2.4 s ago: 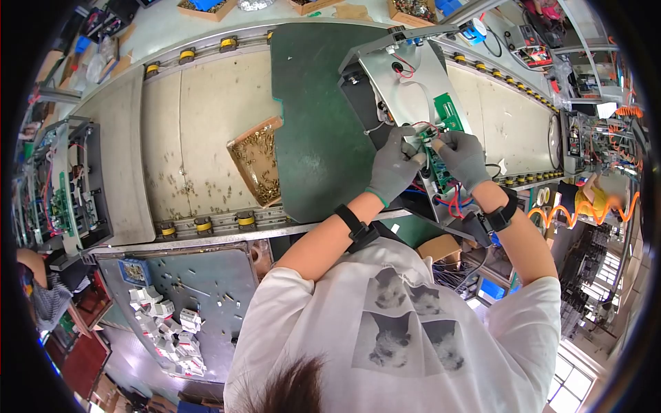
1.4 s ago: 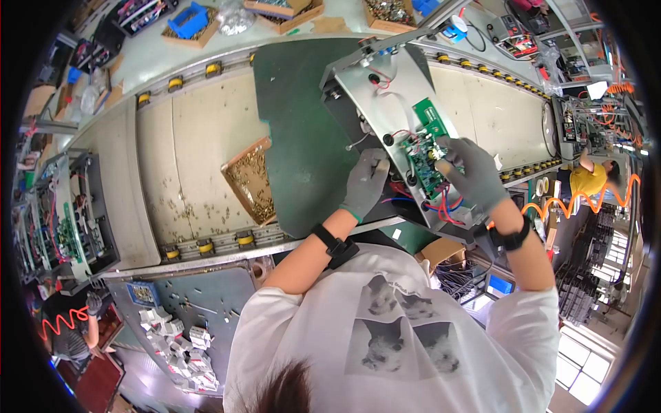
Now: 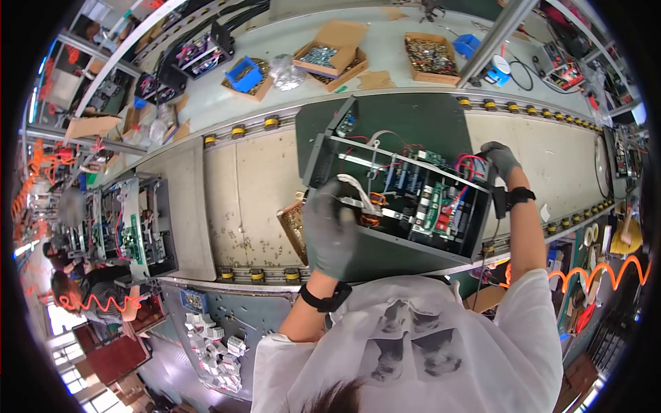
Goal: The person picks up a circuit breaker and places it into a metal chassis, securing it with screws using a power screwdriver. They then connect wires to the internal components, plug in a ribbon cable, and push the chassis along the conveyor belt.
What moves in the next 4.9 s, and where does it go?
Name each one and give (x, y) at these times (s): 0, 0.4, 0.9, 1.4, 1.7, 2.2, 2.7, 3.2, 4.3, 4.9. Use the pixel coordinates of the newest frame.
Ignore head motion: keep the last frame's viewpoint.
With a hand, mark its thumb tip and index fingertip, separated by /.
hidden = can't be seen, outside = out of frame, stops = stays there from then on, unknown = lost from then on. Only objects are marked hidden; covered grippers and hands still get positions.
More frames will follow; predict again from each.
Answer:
metal chassis with circuit boards: (401, 191) (405, 186) (462, 178) (466, 177) (468, 175) (465, 179) (475, 177) (472, 181) (459, 181) (461, 181)
dark green conveyor pallet: (384, 181) (397, 183) (441, 182) (438, 188) (438, 190) (430, 196) (445, 190) (442, 194) (431, 180) (428, 184)
handful of brass screws: hidden hidden hidden hidden hidden hidden (295, 231) (315, 211) (344, 196) (394, 248)
left hand: (353, 212)/(346, 182) (321, 198)/(314, 183) (326, 228)/(317, 219) (330, 240)/(329, 229) (342, 238)/(341, 223) (321, 232)/(317, 226) (290, 226)/(292, 227) (303, 201)/(307, 208) (343, 185)/(346, 194) (397, 236)/(401, 237)
right hand: (487, 154)/(481, 146) (485, 217)/(497, 198) (534, 223)/(542, 203) (531, 224)/(541, 204) (532, 223)/(542, 205) (534, 221)/(543, 206) (537, 217)/(544, 203) (537, 219)/(545, 204) (529, 220)/(536, 211) (463, 291)/(472, 285)

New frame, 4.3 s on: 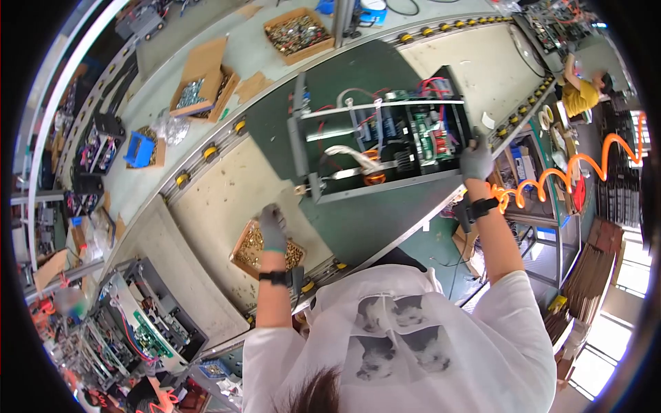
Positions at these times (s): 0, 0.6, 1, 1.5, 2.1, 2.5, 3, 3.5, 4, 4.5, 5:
red pneumatic screwdriver: hidden (459, 212) (453, 208) (519, 205) (516, 177) (510, 172) (512, 142) (513, 134) (495, 144) (484, 145) (487, 144)
handful of brass screws: (277, 213) (337, 249) (369, 250) (397, 242) (412, 240) (410, 232) hidden hidden hidden hidden hidden
left hand: (271, 203)/(277, 210) (332, 237)/(339, 233) (366, 234)/(372, 233) (399, 237)/(400, 226) (412, 228)/(421, 231) (409, 219)/(418, 226) (380, 173)/(382, 176) (396, 153)/(404, 143) (384, 183)/(397, 173) (382, 174)/(377, 176) (388, 158)/(387, 159)
right hand: (473, 140)/(476, 128) (442, 239)/(448, 228) (443, 213)/(452, 207) (535, 214)/(521, 183) (567, 172)/(536, 146) (560, 167)/(519, 136) (558, 130)/(531, 109) (546, 120)/(522, 108) (515, 126)/(488, 121) (488, 145)/(466, 139) (491, 146)/(468, 137)

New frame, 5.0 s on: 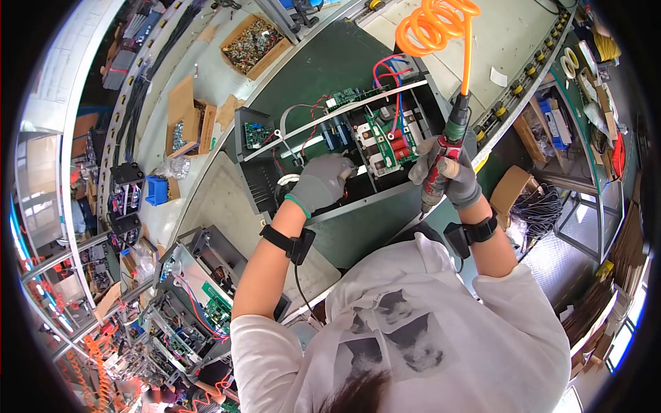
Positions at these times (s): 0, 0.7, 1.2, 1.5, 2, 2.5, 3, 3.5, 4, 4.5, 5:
red pneumatic screwdriver: (444, 157) (447, 160) (476, 150) (437, 145) (403, 155) (382, 178) (377, 189) (379, 175) (412, 165) (499, 169) (495, 152)
left hand: (345, 173)/(347, 172) (359, 172)/(358, 173) (359, 170)/(357, 173) (360, 171)/(358, 173) (357, 174)/(359, 174) (359, 176)/(362, 176) (360, 176)/(364, 175) (359, 176)/(363, 175) (357, 179)/(359, 176) (353, 173)/(352, 172) (319, 163)/(324, 153)
right hand: (444, 165)/(422, 148) (446, 169)/(424, 151) (496, 153)/(454, 124) (434, 161)/(419, 118) (400, 171)/(392, 131) (358, 179)/(371, 155) (357, 183)/(359, 167) (362, 169)/(360, 161) (388, 156)/(391, 121) (473, 159)/(486, 131) (476, 146)/(486, 114)

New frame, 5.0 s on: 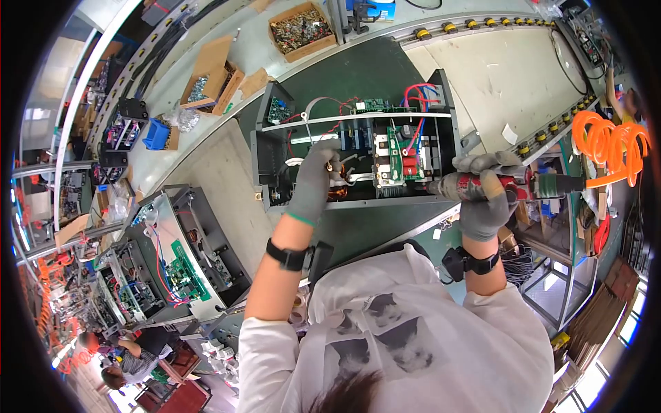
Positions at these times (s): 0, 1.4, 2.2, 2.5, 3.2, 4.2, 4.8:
red pneumatic screwdriver: (498, 187) (454, 176) (469, 163) (473, 155) (496, 164) (475, 173) (476, 176)
handful of brass screws: (335, 167) (350, 193) hidden hidden hidden hidden hidden
left hand: (334, 156)/(340, 149) (338, 181)/(345, 182) (323, 159)/(319, 142) (341, 165)/(344, 158) (345, 149)/(342, 148) (364, 163)/(361, 168) (362, 152)/(361, 153)
right hand: (484, 178)/(499, 155) (463, 171)/(469, 134) (483, 149)/(485, 124) (483, 143)/(486, 120) (502, 152)/(498, 137) (470, 169)/(467, 157) (472, 169)/(470, 158)

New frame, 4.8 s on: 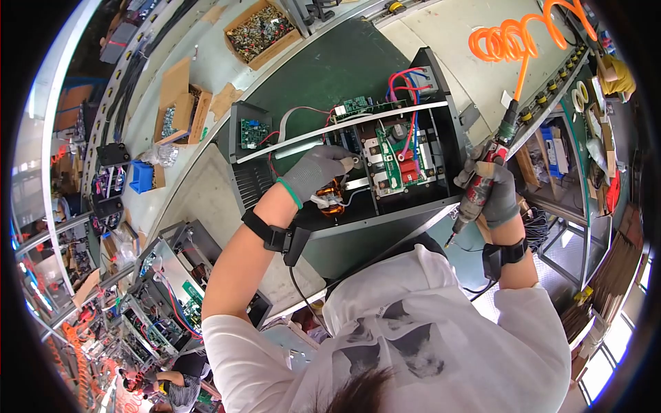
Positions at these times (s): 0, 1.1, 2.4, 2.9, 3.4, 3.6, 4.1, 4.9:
red pneumatic screwdriver: (485, 176) (484, 178) (494, 178) (449, 97) (415, 92) (398, 96) (383, 110) (385, 114)
left hand: (352, 163)/(351, 163) (333, 153)/(325, 140) (334, 169)/(330, 167) (340, 171)/(333, 169) (341, 168)/(337, 166) (351, 171)/(339, 169) (359, 161)/(339, 166) (362, 159)/(345, 158)
right hand: (480, 169)/(476, 154) (482, 172)/(476, 157) (493, 170)/(486, 150) (415, 100)/(416, 76) (376, 108)/(383, 77) (367, 116)/(369, 92) (359, 132)/(356, 100) (361, 133)/(361, 110)

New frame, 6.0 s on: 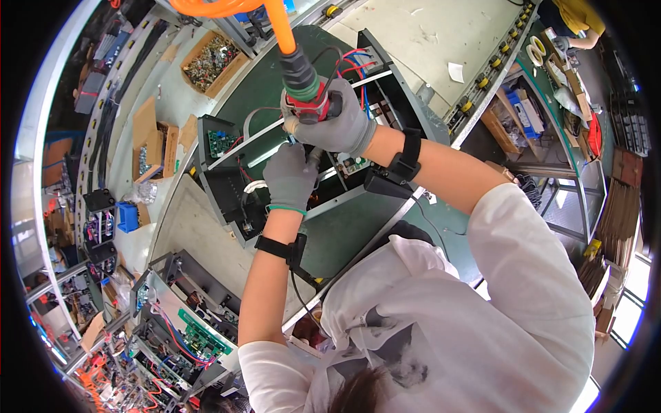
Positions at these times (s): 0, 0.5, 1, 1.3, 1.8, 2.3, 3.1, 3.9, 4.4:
red pneumatic screwdriver: (308, 103) (400, 61) (516, 134) (512, 136) (484, 136) (490, 132) (526, 124) (521, 120) (516, 117)
handful of brass screws: hidden hidden (335, 175) (362, 180) (359, 187) (365, 199) hidden hidden hidden
left hand: (315, 152)/(299, 156) (316, 144)/(292, 146) (331, 169)/(335, 154) (350, 170)/(362, 156) (342, 175)/(364, 174) (358, 171)/(378, 184) (364, 130)/(348, 127) (322, 107)/(315, 114) (351, 134)/(339, 128)
right hand: (290, 125)/(286, 107) (345, 90)/(343, 48) (498, 133)/(503, 93) (513, 131)/(516, 82) (490, 136)/(489, 81) (506, 131)/(497, 81) (546, 116)/(542, 83) (534, 108)/(532, 83) (526, 106)/(523, 81)

